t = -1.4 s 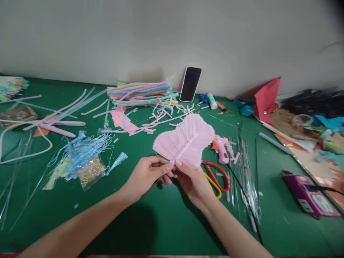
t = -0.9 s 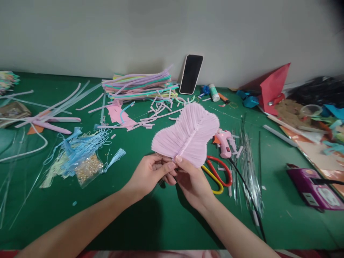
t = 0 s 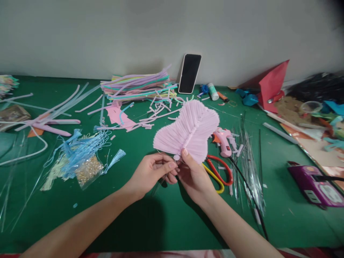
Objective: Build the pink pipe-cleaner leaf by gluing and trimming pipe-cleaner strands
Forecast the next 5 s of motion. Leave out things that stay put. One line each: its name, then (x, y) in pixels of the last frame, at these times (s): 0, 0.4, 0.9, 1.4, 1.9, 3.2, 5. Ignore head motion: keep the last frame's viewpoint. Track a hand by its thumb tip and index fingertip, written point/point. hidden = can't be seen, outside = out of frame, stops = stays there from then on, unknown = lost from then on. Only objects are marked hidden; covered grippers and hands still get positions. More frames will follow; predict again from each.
pink pipe-cleaner leaf with wire stem: (188, 135) (185, 132) (188, 132) (188, 133) (187, 135) (183, 136) (190, 145)
left hand: (179, 163)/(176, 168) (179, 161)/(175, 166) (185, 167)/(177, 173) (185, 160)/(181, 157) (184, 159)/(188, 157) (179, 161)/(178, 161) (180, 166)/(177, 166)
right hand: (184, 149)/(180, 156) (176, 152)/(176, 165) (183, 148)/(180, 156) (184, 148)/(182, 151) (182, 152)/(184, 159) (180, 153)/(179, 151) (203, 141)/(194, 140)

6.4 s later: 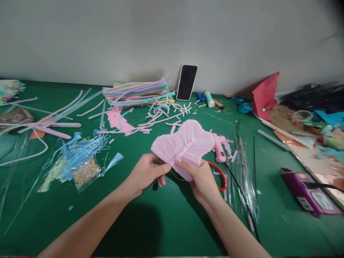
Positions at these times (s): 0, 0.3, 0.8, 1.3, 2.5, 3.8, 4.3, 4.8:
pink pipe-cleaner leaf with wire stem: (184, 147) (184, 146) (184, 146) (190, 143) (166, 140) (155, 174) stops
long pink pipe cleaner: (163, 120) (163, 120) (163, 120) (163, 120) (163, 120) (163, 120) (153, 116) (208, 84)
long pink pipe cleaner: (122, 132) (122, 132) (122, 132) (122, 132) (122, 132) (122, 132) (132, 130) (122, 134)
left hand: (173, 166)/(171, 166) (172, 165)/(170, 165) (173, 165)/(171, 164) (176, 163)/(171, 166) (161, 147)/(162, 141) (150, 149)/(146, 156) (129, 129)/(131, 130) (129, 124)/(130, 124)
right hand: (176, 159)/(176, 154) (174, 161)/(175, 154) (179, 159)/(179, 152) (177, 161)/(179, 153) (185, 151)/(183, 156) (168, 140)/(166, 140) (153, 113)/(153, 109) (217, 73)/(219, 78)

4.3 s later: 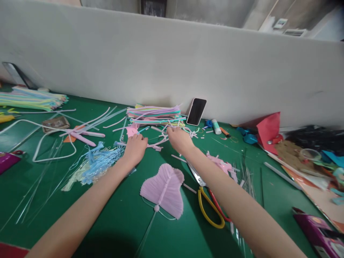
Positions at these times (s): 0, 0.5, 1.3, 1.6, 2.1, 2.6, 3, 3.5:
long pink pipe cleaner: (171, 138) (219, 124) (168, 182) (190, 171) (196, 174) (194, 198) (239, 215) (210, 198)
long pink pipe cleaner: (148, 145) (139, 148) (172, 116) (195, 164) (193, 170) (198, 206) (247, 219) (210, 203)
left hand: (146, 144)/(147, 145) (148, 140)/(148, 140) (152, 135)/(153, 141) (170, 173)/(165, 182) (165, 166)/(158, 179) (168, 183)/(156, 194) (164, 167)/(162, 168) (165, 181)/(159, 167)
right hand: (168, 133)/(169, 130) (226, 115)/(227, 118) (191, 166)/(187, 167) (198, 169)/(193, 170) (225, 181)/(228, 180) (210, 186)/(216, 171) (209, 195)/(200, 194) (222, 213)/(199, 190)

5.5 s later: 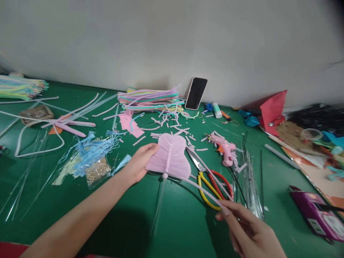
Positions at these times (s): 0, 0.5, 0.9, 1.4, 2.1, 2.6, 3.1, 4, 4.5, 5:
long pink pipe cleaner: (212, 198) (205, 191) (178, 178) (177, 178) (172, 176) (171, 175) (170, 175) (155, 167) (165, 173) (169, 175)
left hand: (162, 146)/(161, 149) (164, 148)/(164, 151) (160, 157)/(161, 143) (157, 178)/(156, 176) (155, 171)/(156, 176) (155, 176)/(158, 175) (155, 173)/(157, 174) (124, 149)/(121, 155) (130, 160)/(129, 157) (157, 156)/(159, 162)
right hand: (221, 206)/(215, 203) (210, 197)/(207, 188) (184, 182)/(177, 179) (183, 176)/(181, 180) (180, 174)/(177, 177) (179, 173)/(177, 176) (179, 174)/(178, 177) (179, 174)/(176, 175) (206, 189)/(203, 180) (202, 173)/(201, 178)

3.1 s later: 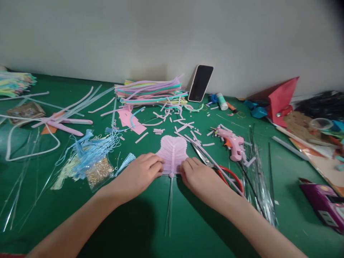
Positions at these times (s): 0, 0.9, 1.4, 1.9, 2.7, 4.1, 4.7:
pink pipe-cleaner leaf with wire stem: (173, 156) (173, 155) (174, 155) (174, 155) (174, 155) (171, 149) (167, 144)
long pink pipe cleaner: (177, 173) (162, 166) (172, 172) (177, 174) (177, 172) (280, 132) (220, 161)
left hand: (162, 172)/(163, 173) (126, 149)/(123, 155) (133, 160)/(132, 156) (164, 155)/(165, 160) (162, 150)/(164, 151) (163, 167)/(157, 143) (141, 173)/(146, 167)
right hand: (185, 171)/(185, 174) (186, 172)/(183, 173) (216, 186)/(212, 176) (213, 171)/(211, 175) (203, 155)/(202, 156) (235, 141)/(225, 143) (223, 164)/(215, 166)

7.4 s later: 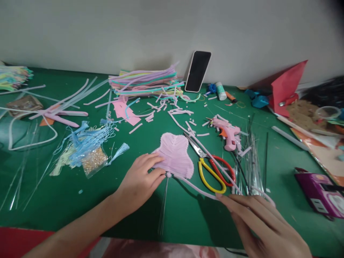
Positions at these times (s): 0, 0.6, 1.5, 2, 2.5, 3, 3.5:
long pink pipe cleaner: (218, 197) (209, 192) (205, 176) (207, 178) (161, 170) (172, 174) (175, 168)
left hand: (163, 173)/(165, 174) (163, 173)/(165, 173) (163, 169)/(163, 173) (158, 168)/(158, 170) (119, 162)/(114, 166) (141, 160)/(144, 160) (178, 165)/(178, 148)
right hand: (235, 213)/(219, 200) (217, 202)/(203, 190) (211, 179)/(195, 173) (175, 181)/(167, 170) (174, 177)/(166, 169) (204, 176)/(204, 172) (185, 166)/(179, 161)

